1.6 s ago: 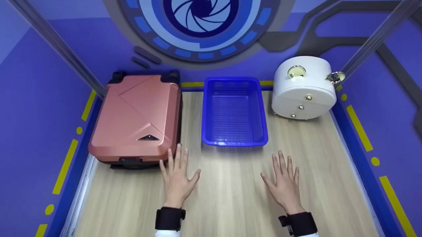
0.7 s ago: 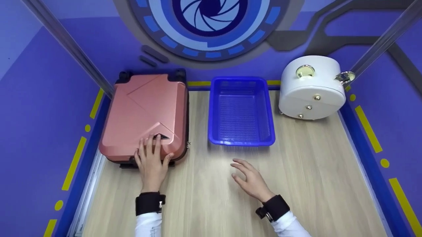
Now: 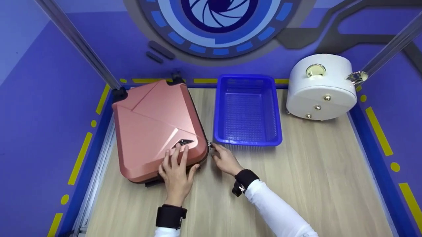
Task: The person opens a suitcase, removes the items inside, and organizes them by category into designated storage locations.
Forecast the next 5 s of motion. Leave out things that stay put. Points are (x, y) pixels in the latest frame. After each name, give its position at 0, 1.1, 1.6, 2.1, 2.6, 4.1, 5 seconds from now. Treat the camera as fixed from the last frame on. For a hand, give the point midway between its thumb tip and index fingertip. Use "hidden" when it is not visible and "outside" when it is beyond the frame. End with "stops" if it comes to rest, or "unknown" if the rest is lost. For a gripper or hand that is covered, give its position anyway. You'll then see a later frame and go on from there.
left hand: (195, 158) (171, 155) (178, 149) (181, 151) (189, 179) (151, 188) (132, 161)
right hand: (214, 151) (214, 162) (204, 170) (193, 171) (204, 144) (202, 142) (201, 143)

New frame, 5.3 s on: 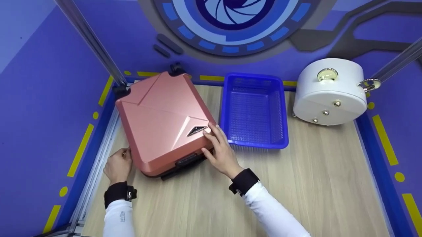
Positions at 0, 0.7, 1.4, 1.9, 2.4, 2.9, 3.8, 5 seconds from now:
pink hard-shell suitcase: (167, 122) (167, 117) (171, 117) (171, 116) (170, 113) (173, 117) (173, 117) (176, 112)
left hand: (132, 151) (143, 161) (171, 169) (166, 166) (162, 163) (190, 165) (177, 171) (197, 171)
right hand: (206, 143) (207, 129) (189, 152) (191, 150) (199, 141) (220, 125) (203, 139) (187, 142)

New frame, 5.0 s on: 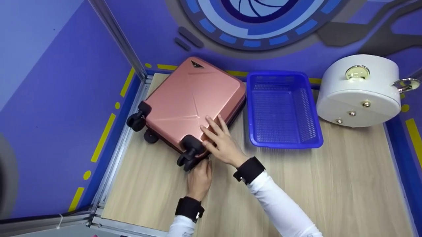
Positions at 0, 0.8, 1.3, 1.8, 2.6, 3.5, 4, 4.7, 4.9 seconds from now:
left hand: (212, 166) (189, 169) (186, 166) (207, 161) (221, 156) (214, 157) (189, 160) (183, 171) (196, 176)
right hand: (204, 137) (204, 137) (208, 134) (220, 123) (222, 131) (223, 132) (223, 132) (228, 125) (229, 124)

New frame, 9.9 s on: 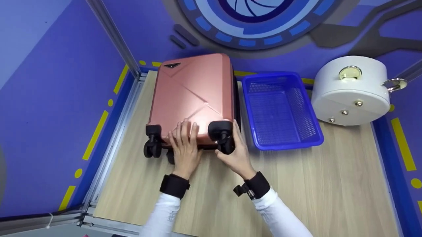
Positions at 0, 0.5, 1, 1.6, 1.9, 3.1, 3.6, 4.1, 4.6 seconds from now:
pink hard-shell suitcase: (194, 101) (188, 99) (179, 105) (163, 104) stops
blue plastic basket: (281, 111) (281, 111) (281, 111) (281, 111) (281, 111) (281, 112) (277, 124) (276, 130) (276, 130)
left hand: (200, 139) (175, 129) (142, 127) (107, 128) (104, 130) (212, 153) (232, 165) (224, 161) (187, 124)
right hand: (227, 138) (231, 136) (229, 156) (227, 160) (227, 160) (284, 150) (271, 161) (269, 170) (247, 134)

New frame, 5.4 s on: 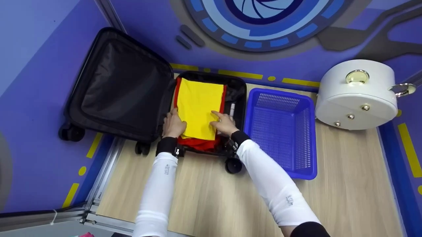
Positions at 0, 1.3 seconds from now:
folded yellow cloth: (199, 109) (235, 104)
left hand: (183, 117) (219, 116)
right hand: (214, 120) (257, 107)

